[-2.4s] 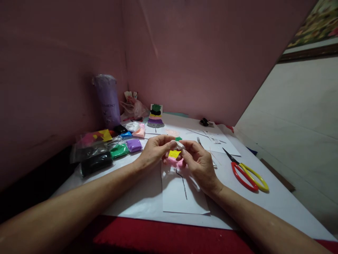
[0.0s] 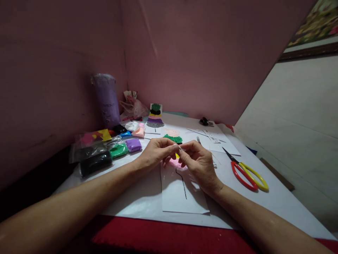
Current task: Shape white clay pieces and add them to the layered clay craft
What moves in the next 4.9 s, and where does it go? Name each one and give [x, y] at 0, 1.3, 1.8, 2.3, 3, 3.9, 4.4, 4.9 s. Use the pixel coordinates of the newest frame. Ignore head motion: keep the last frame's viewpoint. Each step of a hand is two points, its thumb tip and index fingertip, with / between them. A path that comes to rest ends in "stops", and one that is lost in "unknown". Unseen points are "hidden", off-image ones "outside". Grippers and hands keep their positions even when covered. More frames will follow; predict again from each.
white clay piece: [178, 148] [178, 146] [179, 146] [175, 147] [179, 148] [177, 150] [170, 145] [171, 144]
left hand: [181, 146]/[178, 152] [179, 141]/[177, 145] [181, 144]/[175, 150] [171, 136]/[166, 145] [180, 144]/[177, 150] [179, 144]/[172, 153] [162, 131]/[159, 142] [168, 130]/[165, 141]

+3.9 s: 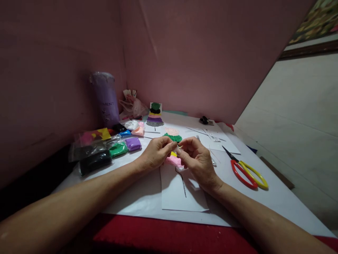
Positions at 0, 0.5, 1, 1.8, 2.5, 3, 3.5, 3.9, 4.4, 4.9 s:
white clay piece: [176, 149] [170, 143] [171, 143] [176, 146] hidden hidden hidden [173, 153] stops
left hand: [179, 142]/[172, 152] [162, 129]/[159, 140] [168, 129]/[164, 140] [179, 140]/[177, 145] [180, 142]/[174, 150] [181, 144]/[173, 151] [181, 144]/[174, 152] stops
right hand: [176, 149]/[180, 147] [178, 153]/[180, 151] [178, 150]/[178, 151] [175, 147]/[178, 151] [174, 150]/[176, 153] [173, 153]/[176, 156] [173, 153]/[176, 157] stops

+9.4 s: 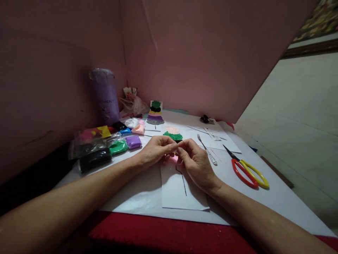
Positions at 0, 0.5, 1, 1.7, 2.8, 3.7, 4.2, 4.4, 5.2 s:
left hand: [181, 144]/[176, 150] [182, 144]/[175, 150] [182, 143]/[175, 150] [179, 139]/[171, 146] [179, 141]/[172, 147] [180, 140]/[177, 148] [182, 145]/[179, 147] [181, 142]/[178, 146] [178, 138]/[173, 141]
right hand: [177, 147]/[177, 150] [177, 147]/[176, 148] [177, 147]/[176, 147] [175, 150]/[174, 150] [174, 154]/[174, 156] [175, 151]/[178, 151] [178, 148]/[176, 150] stops

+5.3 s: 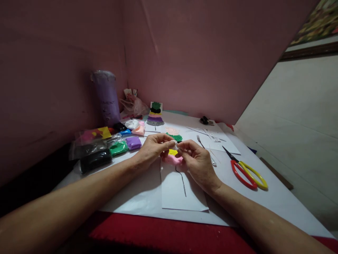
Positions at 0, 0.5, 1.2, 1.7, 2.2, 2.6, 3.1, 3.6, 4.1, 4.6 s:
white clay piece: [176, 145] [178, 148] [175, 147] [174, 146] [174, 147] [170, 143] [170, 141] [174, 145] [176, 145] [158, 130]
left hand: [179, 142]/[174, 145] [182, 146]/[180, 147] [182, 146]/[175, 149] [181, 143]/[173, 150] [178, 138]/[170, 147] [165, 132]/[163, 140] [166, 129]/[164, 137] [181, 142]/[176, 145] [181, 141]/[173, 149] [163, 126]/[160, 134]

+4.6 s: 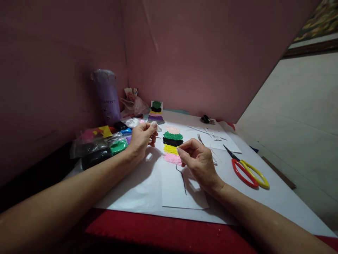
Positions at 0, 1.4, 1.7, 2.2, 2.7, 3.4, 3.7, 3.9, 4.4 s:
white clay piece: [158, 128] [176, 146] [177, 146] [177, 145] [174, 143] [176, 145] stops
left hand: [163, 124]/[160, 132] [181, 143]/[176, 147] [181, 142]/[175, 148] [179, 143]/[173, 153] [171, 133]/[166, 144] [182, 142]/[178, 146] [181, 143]/[177, 146] [181, 143]/[176, 147] [182, 143]/[176, 149]
right hand: [177, 150]/[180, 152] [175, 146]/[176, 148] [176, 146]/[177, 148] [177, 147]/[179, 150] [179, 149]/[180, 151] [174, 147]/[175, 145] [175, 148]/[176, 141] [175, 147]/[176, 146] [175, 146]/[177, 148]

